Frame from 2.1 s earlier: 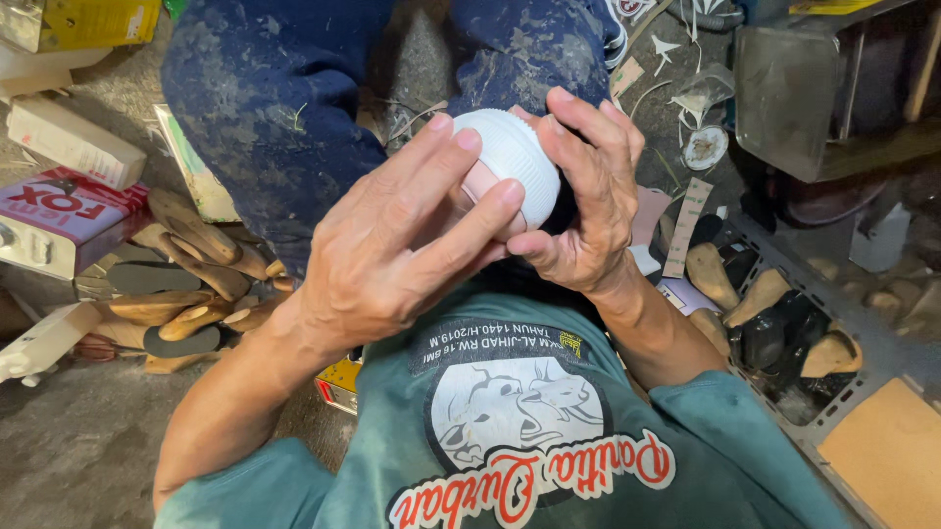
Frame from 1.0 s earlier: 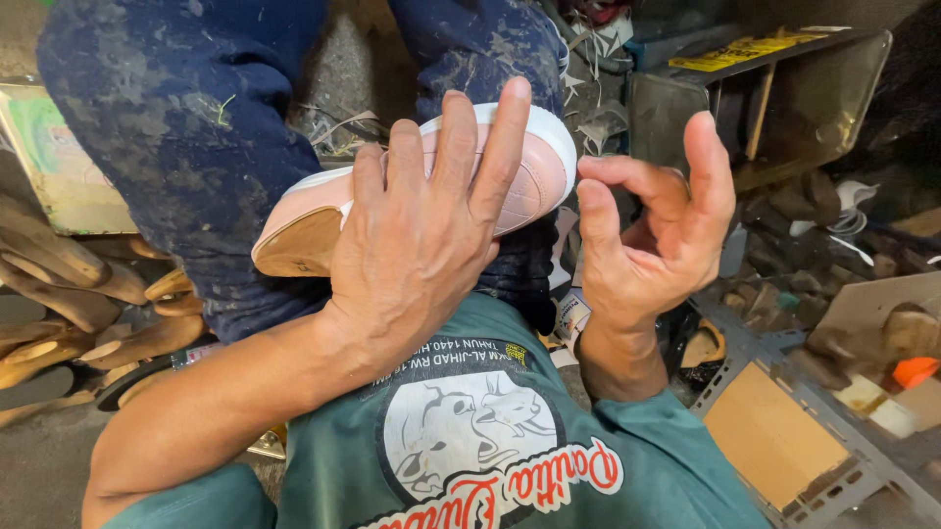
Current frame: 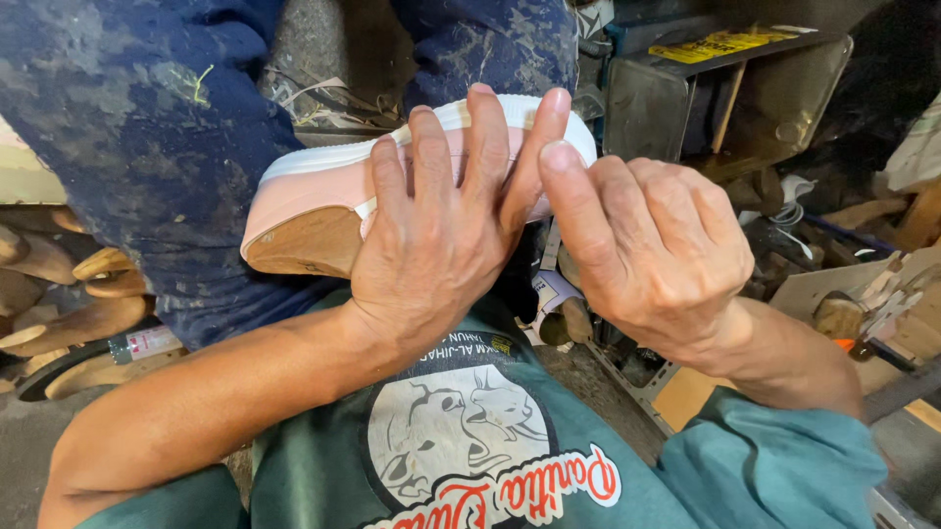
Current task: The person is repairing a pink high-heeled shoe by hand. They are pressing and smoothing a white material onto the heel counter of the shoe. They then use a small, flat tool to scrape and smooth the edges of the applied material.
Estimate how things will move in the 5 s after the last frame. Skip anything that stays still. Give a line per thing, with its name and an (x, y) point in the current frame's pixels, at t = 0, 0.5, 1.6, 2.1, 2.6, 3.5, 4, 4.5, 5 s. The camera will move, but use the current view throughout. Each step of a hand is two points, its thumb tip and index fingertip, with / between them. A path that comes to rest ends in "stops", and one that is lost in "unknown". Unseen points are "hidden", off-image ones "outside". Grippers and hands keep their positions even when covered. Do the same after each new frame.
pink slip-on shoe with white sole on a wooden last: (419, 188) (428, 178) (584, 333) (535, 324) (544, 334) (497, 299) (454, 268) (459, 273) (428, 292)
left hand: (516, 171)/(558, 98) (466, 165)/(541, 65) (603, 462)/(541, 194) (541, 412)/(503, 205) (542, 293)/(576, 115) (489, 114)/(566, 165) (572, 35)/(597, 165) (595, 147)/(565, 206) (548, 151)/(531, 206)
right hand: (578, 174)/(558, 156) (804, 150)/(851, 88) (706, 167)/(636, 48) (591, 337)/(524, 256) (598, 327)/(497, 242) (568, 313)/(487, 205) (528, 297)/(462, 216) (603, 203)/(608, 181) (551, 167)/(565, 166)

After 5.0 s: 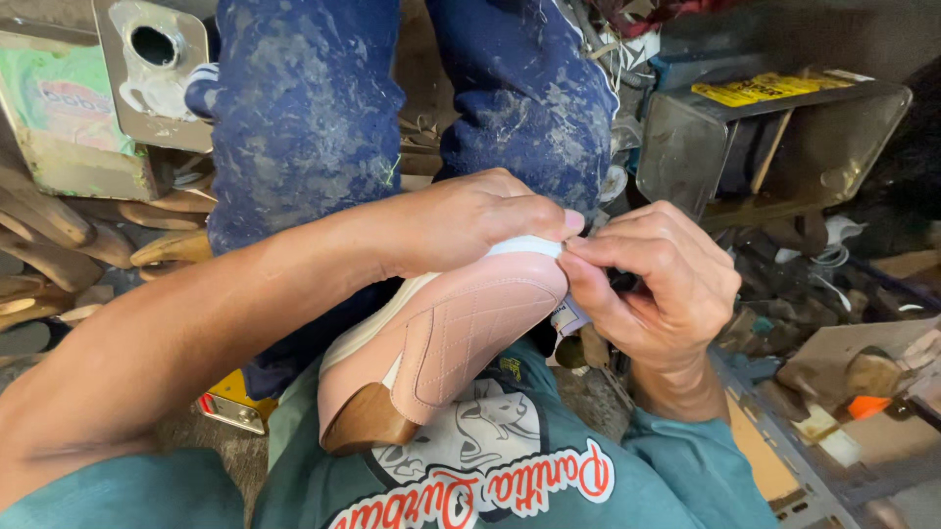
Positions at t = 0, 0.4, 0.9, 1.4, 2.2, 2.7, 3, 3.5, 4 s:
pink slip-on shoe with white sole on a wooden last: (441, 338) (437, 336) (431, 346) (432, 348) (430, 345) (430, 345) (431, 347) (432, 354) (422, 353)
left hand: (563, 221)/(544, 266) (571, 225)/(551, 266) (582, 233)/(536, 266) (567, 278)/(556, 268) (584, 233)/(528, 246) (587, 236)/(530, 248) (572, 286)/(576, 261) (571, 279)/(573, 262) (563, 273)/(551, 266)
right hand: (558, 251)/(573, 248) (571, 260)/(577, 262) (562, 277)/(574, 266) (558, 283)/(573, 272) (578, 283)/(591, 281) (571, 285)/(584, 277) (558, 285)/(579, 274) (546, 285)/(557, 272) (525, 279)/(544, 266)

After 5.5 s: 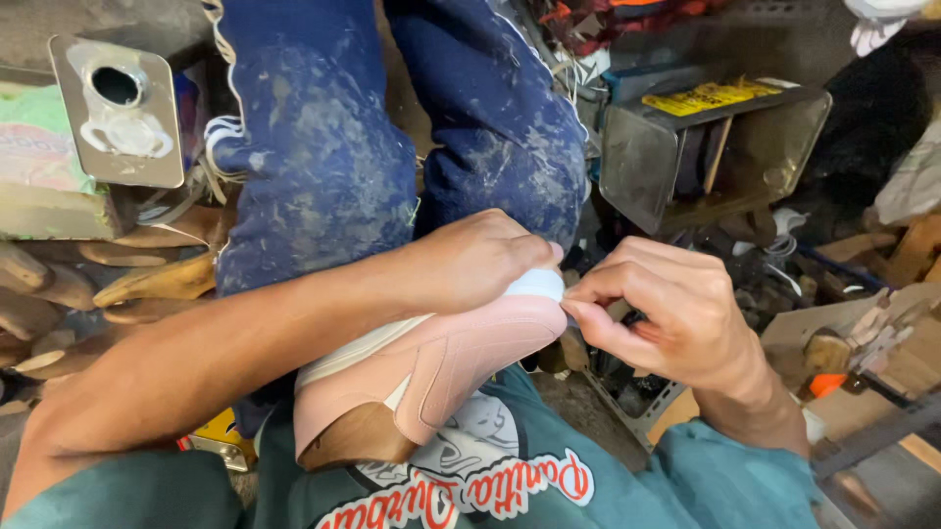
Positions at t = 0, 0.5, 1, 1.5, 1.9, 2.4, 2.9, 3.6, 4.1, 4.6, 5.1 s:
pink slip-on shoe with white sole on a wooden last: (426, 364) (421, 363) (443, 347) (455, 358) (457, 352) (454, 353) (450, 345) (447, 344) (444, 345) (444, 348) (476, 343)
left hand: (547, 271)/(535, 275) (549, 269)/(529, 280) (563, 223)/(574, 279) (561, 228)/(564, 274) (560, 223)/(562, 274) (564, 229)/(563, 272) (564, 227)/(502, 245) (563, 228)/(505, 260) (563, 224)/(534, 277) (568, 226)/(562, 281) (577, 225)/(576, 278)
right hand: (570, 301)/(580, 300) (550, 297)/(562, 294) (649, 279)/(657, 286) (608, 274)/(605, 262) (578, 288)/(589, 285) (575, 281)/(584, 278) (564, 273)/(577, 268) (574, 283)/(581, 280) (574, 278)/(584, 279) (594, 293)/(606, 292) (607, 297)/(597, 293)

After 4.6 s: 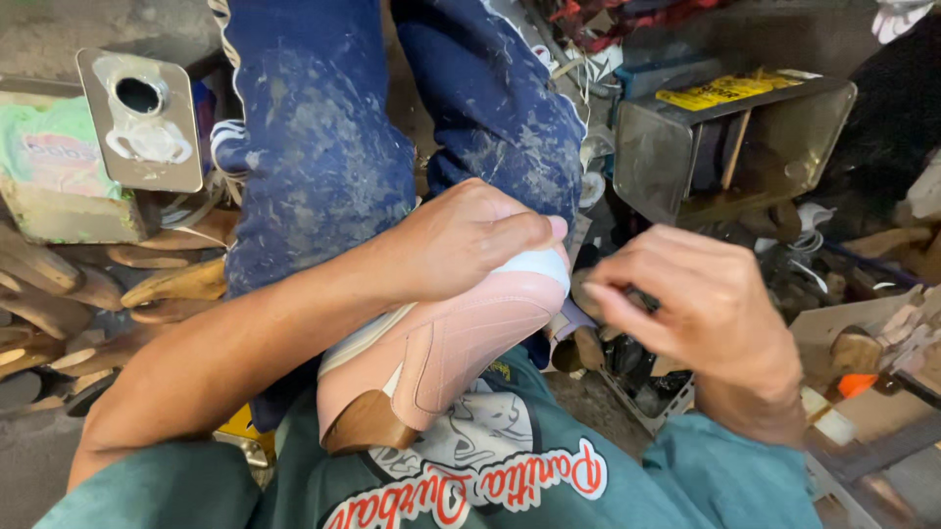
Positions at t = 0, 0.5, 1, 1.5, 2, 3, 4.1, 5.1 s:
pink slip-on shoe with white sole on a wooden last: (438, 344) (467, 338) (472, 330) (439, 338) (434, 341) (430, 339) (433, 348) (424, 342)
left hand: (559, 221)/(556, 276) (566, 220)/(569, 273) (569, 216)/(571, 268) (560, 219)/(497, 250) (560, 222)/(493, 249) (558, 221)/(499, 259) (554, 225)/(540, 273) (550, 227)/(496, 261)
right hand: (586, 288)/(598, 287) (598, 292)/(589, 288) (597, 293)/(585, 292) (580, 295)/(577, 292) (565, 279)/(565, 289) (558, 271)/(558, 286) (569, 286)/(568, 299) (546, 278)/(545, 288)

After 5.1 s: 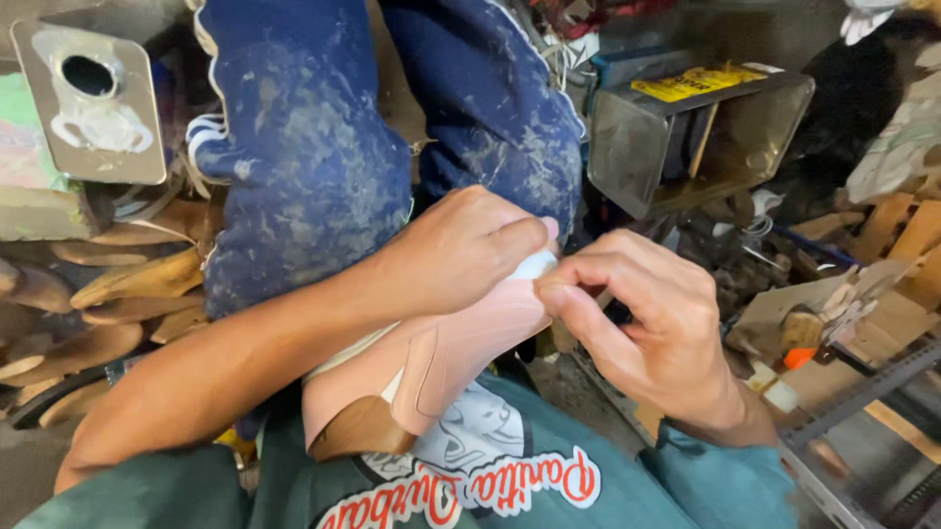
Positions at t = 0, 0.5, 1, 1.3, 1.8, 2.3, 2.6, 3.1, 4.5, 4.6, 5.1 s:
pink slip-on shoe with white sole on a wooden last: (426, 345) (426, 340) (487, 352) (486, 338) (495, 337) (493, 325) (486, 323) (482, 328) (490, 320) (492, 319) (494, 310)
left hand: (550, 228)/(496, 262) (538, 214)/(547, 266) (507, 332)/(538, 251) (553, 352)/(573, 245) (573, 330)/(587, 248) (551, 314)/(576, 240) (552, 337)/(569, 245) (551, 319)/(569, 247) (553, 327)/(568, 244) (554, 329)/(567, 243) (543, 322)/(560, 227)
right hand: (557, 284)/(553, 293) (591, 289)/(589, 293) (563, 282)/(557, 253) (585, 293)/(583, 255) (606, 297)/(596, 269) (573, 330)/(573, 286) (624, 308)/(632, 283) (570, 334)/(559, 280) (552, 339)/(569, 294) (552, 341)/(571, 295) (572, 325)/(603, 283)

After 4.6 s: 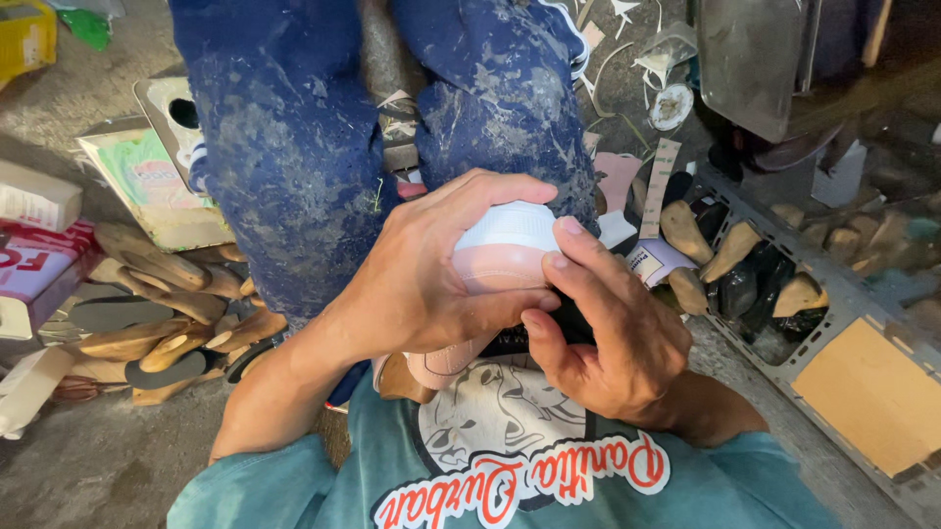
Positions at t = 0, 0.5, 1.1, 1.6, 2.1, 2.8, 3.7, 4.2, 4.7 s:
pink slip-on shoe with white sole on a wooden last: (470, 294) (473, 284) (517, 335) (445, 281) (436, 281) (438, 274) (451, 226) (436, 231) (436, 231)
left hand: (544, 301)/(547, 196) (534, 293)/(541, 177) (575, 425)/(625, 305) (542, 296)/(437, 226) (525, 296)/(439, 218) (533, 324)/(484, 234) (558, 268)/(467, 146) (423, 319)/(258, 212) (381, 295)/(223, 200)
right hand: (530, 316)/(557, 259) (556, 296)/(592, 241) (619, 334)/(615, 247) (591, 321)/(597, 236) (514, 382)/(511, 310) (595, 300)/(652, 103) outside unknown

